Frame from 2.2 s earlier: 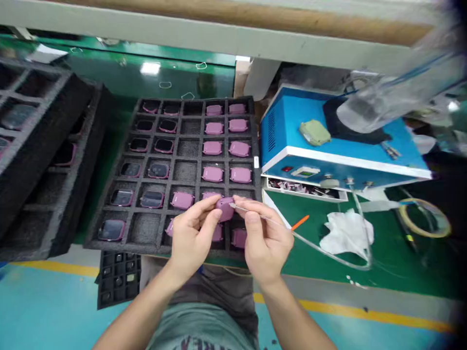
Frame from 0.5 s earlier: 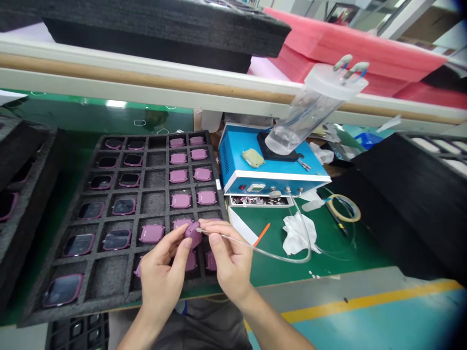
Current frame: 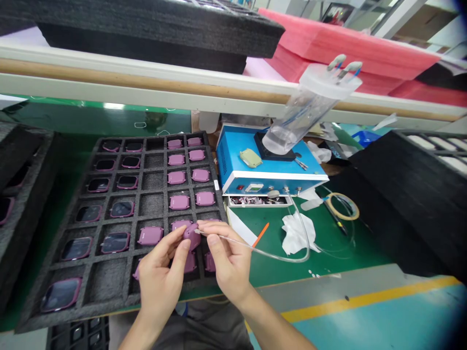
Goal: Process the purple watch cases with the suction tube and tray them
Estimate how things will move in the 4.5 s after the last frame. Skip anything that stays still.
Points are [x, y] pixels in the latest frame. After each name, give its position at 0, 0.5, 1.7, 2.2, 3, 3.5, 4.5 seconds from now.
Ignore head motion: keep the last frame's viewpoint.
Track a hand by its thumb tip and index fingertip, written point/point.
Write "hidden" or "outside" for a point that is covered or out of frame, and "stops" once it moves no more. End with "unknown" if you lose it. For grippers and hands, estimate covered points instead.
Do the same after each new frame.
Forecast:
clear suction tube: [280, 259] [281, 258] [280, 261] [284, 276] [284, 273] [276, 267] [276, 265]
purple watch case: [192, 235] [192, 235] [190, 236] [155, 212] [152, 206] stops
purple watch case: [115, 242] [115, 242] [115, 242] [146, 241] [193, 239] [192, 237] [192, 235]
left hand: [190, 239]/[188, 228] [190, 239]/[188, 228] [191, 243]/[189, 228] [144, 211]/[161, 201] [195, 235]/[197, 224] stops
right hand: [211, 234]/[200, 233] [211, 235]/[201, 234] [211, 237]/[201, 236] [215, 247]/[207, 245] [217, 242]/[209, 240] [215, 240]/[207, 237] [214, 239]/[205, 237]

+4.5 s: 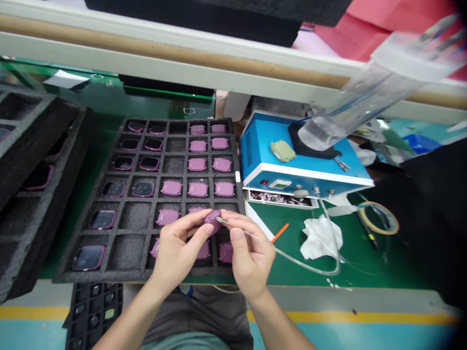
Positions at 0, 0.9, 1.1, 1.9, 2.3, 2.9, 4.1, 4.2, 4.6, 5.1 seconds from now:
clear suction tube: [304, 265] [311, 265] [311, 266] [311, 265] [312, 265] [313, 275] [325, 271] [319, 271] [308, 269] [305, 267]
purple watch case: [213, 221] [213, 219] [214, 219] [214, 219] [214, 220] [213, 221] [174, 162] stops
purple watch case: [143, 189] [143, 189] [143, 189] [143, 189] [143, 189] [143, 189] [223, 214] [223, 217] [218, 217] [217, 217]
left hand: [216, 223]/[215, 211] [216, 223]/[213, 210] [216, 223]/[213, 210] [215, 223]/[213, 210] [215, 223]/[213, 210] [207, 222]/[210, 207] [226, 220]/[217, 206] [224, 221]/[218, 208] [220, 223]/[217, 210] [219, 224]/[217, 210]
right hand: [234, 228]/[225, 225] [234, 225]/[224, 223] [234, 225]/[224, 223] [232, 225]/[224, 222] [234, 225]/[224, 222] [235, 232]/[226, 228] [248, 226]/[240, 220] [243, 225]/[235, 219] [239, 227]/[230, 222] [237, 226]/[229, 221]

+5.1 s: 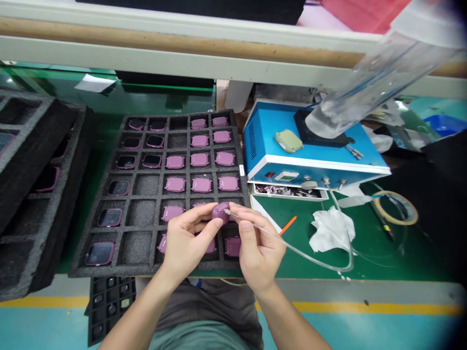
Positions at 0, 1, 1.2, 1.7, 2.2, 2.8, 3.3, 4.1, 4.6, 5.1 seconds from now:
clear suction tube: [314, 261] [321, 259] [323, 255] [324, 254] [323, 254] [324, 255] [324, 259] [324, 264] [324, 268] [321, 268]
purple watch case: [221, 212] [221, 211] [222, 210] [223, 208] [223, 209] [223, 209] [220, 211] [220, 211] [174, 142] [176, 139]
left hand: [224, 219]/[221, 205] [222, 219]/[219, 203] [225, 217]/[219, 202] [228, 216]/[218, 202] [227, 216]/[218, 201] [226, 216]/[217, 202] [224, 219]/[220, 205] [218, 216]/[219, 203] [164, 147]/[175, 138] [151, 166]/[158, 158]
right hand: [242, 221]/[234, 215] [242, 218]/[235, 214] [243, 217]/[234, 213] [245, 213]/[235, 210] [244, 214]/[235, 210] [244, 214]/[235, 211] [243, 217]/[232, 214] [246, 222]/[236, 217] [240, 227]/[231, 224] [235, 228]/[227, 223]

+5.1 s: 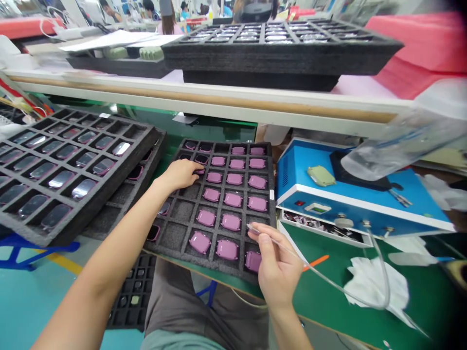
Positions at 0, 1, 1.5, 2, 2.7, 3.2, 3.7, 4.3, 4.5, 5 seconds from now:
clear suction tube: [343, 291] [334, 282] [331, 279] [333, 279] [339, 274] [343, 276] [344, 278] [344, 277] [346, 278] [342, 285]
purple watch case: [199, 172] [249, 220] [248, 220] [249, 220] [251, 217] [250, 217] [252, 217] [251, 218] [252, 217] [238, 192]
left hand: [198, 174]/[204, 169] [251, 226]/[252, 219] [249, 225]/[251, 217] [249, 224]/[251, 216] [253, 222]/[247, 211] [248, 218]/[241, 209] [250, 220]/[243, 209] [253, 222]/[244, 212] [252, 221]/[244, 211] [234, 186]/[239, 181]
right hand: [261, 236]/[255, 230] [267, 234]/[260, 228] [266, 233]/[259, 228] [267, 232]/[259, 226] [269, 226]/[260, 221] [268, 223]/[263, 216] [269, 224]/[263, 217] [267, 225]/[262, 218] [268, 224]/[262, 218] [269, 231]/[260, 226]

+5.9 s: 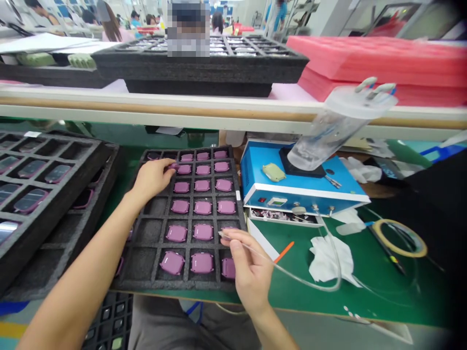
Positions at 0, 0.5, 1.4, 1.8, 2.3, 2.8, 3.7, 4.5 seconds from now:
clear suction tube: [305, 283] [298, 279] [292, 275] [292, 274] [292, 274] [294, 273] [299, 272] [298, 271]
purple watch case: [174, 166] [218, 231] stops
left hand: [177, 172]/[179, 167] [222, 235]/[221, 223] [222, 238]/[223, 224] [222, 238]/[223, 224] [221, 237]/[222, 223] [219, 236]/[220, 223] stops

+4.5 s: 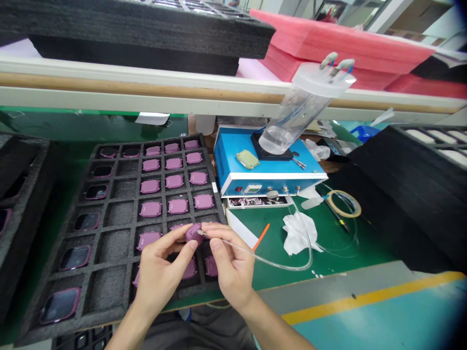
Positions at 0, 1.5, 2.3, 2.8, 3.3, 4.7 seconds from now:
clear suction tube: [281, 266] [281, 267] [273, 282] [281, 281] [287, 282] [278, 273]
purple watch case: [195, 234] [194, 235] [121, 274] [110, 290] stops
purple watch case: [131, 152] [131, 152] [131, 152] [131, 152] [142, 154] [198, 237]
left hand: [198, 239]/[195, 226] [197, 241]/[195, 226] [116, 280]/[137, 262] unknown
right hand: [215, 239]/[204, 237] [215, 239]/[204, 237] [218, 250]/[212, 248] [218, 250]/[213, 245] [218, 250]/[212, 249] [218, 244]/[211, 240]

